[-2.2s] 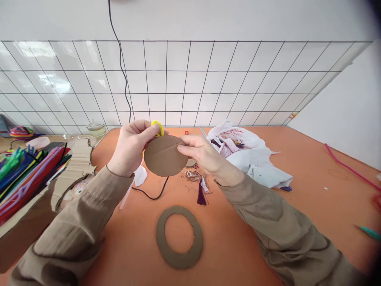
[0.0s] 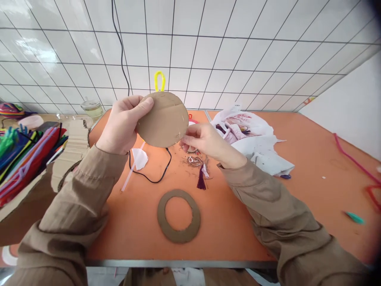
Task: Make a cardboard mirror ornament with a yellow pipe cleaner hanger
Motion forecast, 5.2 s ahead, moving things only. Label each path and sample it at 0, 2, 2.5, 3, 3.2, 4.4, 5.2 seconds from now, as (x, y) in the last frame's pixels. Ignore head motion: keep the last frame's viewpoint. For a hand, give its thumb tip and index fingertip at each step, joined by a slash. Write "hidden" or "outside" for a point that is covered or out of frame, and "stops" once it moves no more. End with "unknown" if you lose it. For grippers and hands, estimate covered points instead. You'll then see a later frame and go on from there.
cardboard disc with yellow pipe cleaner loop: (162, 119) (165, 119) (163, 121) hidden hidden (138, 194) (132, 172)
yellow hot glue gun: hidden hidden hidden hidden hidden (296, 64) (164, 109)
white paper half circle: (140, 159) (140, 159) (140, 159) (145, 180) (147, 187) stops
left hand: (151, 96)/(148, 110) (150, 89)/(145, 108) (150, 87)/(145, 107) (76, 39)/(98, 51) (81, 37)/(105, 50) (154, 186)/(163, 183) (142, 163)/(143, 162)

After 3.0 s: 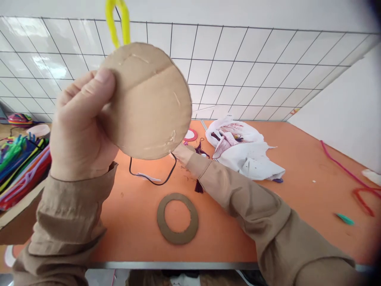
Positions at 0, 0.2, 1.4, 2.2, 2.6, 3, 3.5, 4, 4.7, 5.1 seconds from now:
cardboard disc with yellow pipe cleaner loop: hidden (146, 102) (141, 194) (135, 175) (134, 174) (133, 177) (144, 182) stops
yellow hot glue gun: hidden hidden (255, 87) (164, 118) (149, 125) (147, 133) stops
red mirror ornament with tassel: (190, 135) (190, 135) (190, 135) (190, 135) (190, 135) (190, 135) (185, 134) (186, 133) (175, 124) (172, 128)
left hand: (108, 73)/(123, 81) (111, 71)/(126, 79) (155, 188)/(163, 186) (144, 167)/(144, 167) (142, 166)/(143, 166) (140, 166)/(140, 167) (143, 161)/(140, 164) (168, 155)/(167, 157) (176, 122)/(176, 127) (170, 135)/(171, 131)

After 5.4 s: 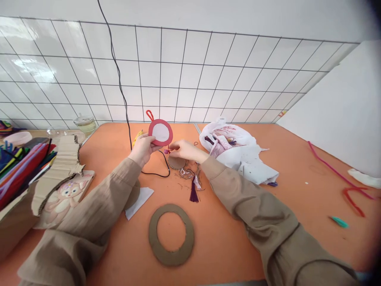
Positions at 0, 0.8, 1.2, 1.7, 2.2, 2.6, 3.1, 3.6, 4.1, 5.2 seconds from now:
red mirror ornament with tassel: (161, 133) (171, 127) (190, 131) (188, 137) (184, 139) (183, 141) (187, 142) (187, 138) (182, 133) (176, 129)
left hand: (157, 139)/(157, 135) (167, 135)/(173, 132) (183, 141)/(186, 132) (180, 136)/(181, 146) (177, 140)/(179, 144) (176, 139)/(178, 143) (177, 142)/(179, 143) (175, 138)/(175, 140) (164, 132)/(161, 131) (142, 114)/(139, 109)
right hand: (170, 154)/(168, 152) (167, 134)/(168, 132) (177, 134)/(178, 137) (174, 139)/(176, 141) (176, 139)/(176, 145) (178, 139)/(177, 146) (182, 139)/(183, 145) (184, 137)/(187, 144) (190, 116)/(192, 133) (179, 125)/(181, 125)

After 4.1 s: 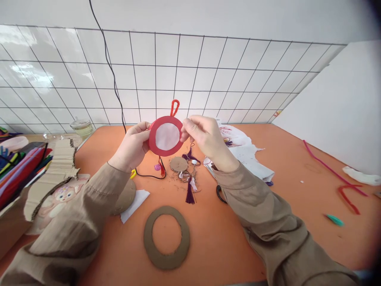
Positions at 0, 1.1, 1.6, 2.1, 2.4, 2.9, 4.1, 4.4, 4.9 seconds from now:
cardboard disc with yellow pipe cleaner loop: (127, 197) (127, 197) (127, 197) (119, 196) (119, 197) (133, 199) (131, 189) (140, 176) (155, 155)
yellow hot glue gun: (135, 143) (135, 143) (135, 143) (135, 145) (133, 139) (152, 95) (229, 89) (203, 104) (201, 114)
left hand: (157, 134)/(154, 134) (134, 118)/(132, 112) (131, 114)/(132, 112) (122, 187)/(119, 176) (123, 188)/(117, 180) (131, 194)/(123, 188) (139, 178)/(131, 177) (149, 163)/(145, 165) (159, 148)/(150, 152)
right hand: (181, 119)/(184, 135) (176, 127)/(177, 127) (151, 147)/(148, 147) (137, 148)/(138, 144) (135, 144)/(138, 140) (155, 106)/(148, 107) (199, 108)/(201, 110) (187, 117)/(190, 111) (173, 142)/(173, 132)

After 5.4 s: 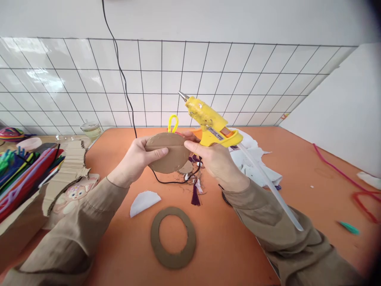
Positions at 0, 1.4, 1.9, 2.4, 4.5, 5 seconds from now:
cardboard disc with yellow pipe cleaner loop: (168, 153) (150, 142) (150, 142) (150, 142) (149, 141) (152, 143)
yellow hot glue gun: (210, 124) (189, 148) (189, 148) (188, 149) (189, 147) (193, 142)
left hand: (171, 149)/(172, 142) (158, 135)/(160, 131) (159, 135)/(160, 132) (159, 135)/(160, 131) (157, 135)/(158, 130) (150, 135)/(157, 130)
right hand: (183, 139)/(183, 133) (172, 160)/(174, 161) (173, 160)/(174, 159) (172, 162)/(176, 160) (173, 160)/(182, 167) (184, 156)/(182, 156)

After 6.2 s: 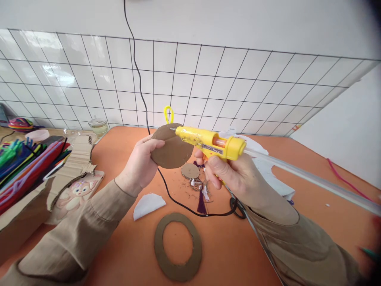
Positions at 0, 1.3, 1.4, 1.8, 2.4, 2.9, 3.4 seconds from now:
left hand: (166, 140)/(175, 133) (165, 140)/(175, 130) (165, 140)/(175, 130) (164, 140)/(174, 131) (164, 141)/(172, 133) (165, 142)/(174, 135) (153, 132)/(160, 128)
right hand: (206, 153)/(196, 158) (209, 154)/(204, 160) (208, 154)/(204, 159) (209, 154)/(205, 158) (205, 155)/(200, 163) (206, 154)/(200, 162) unknown

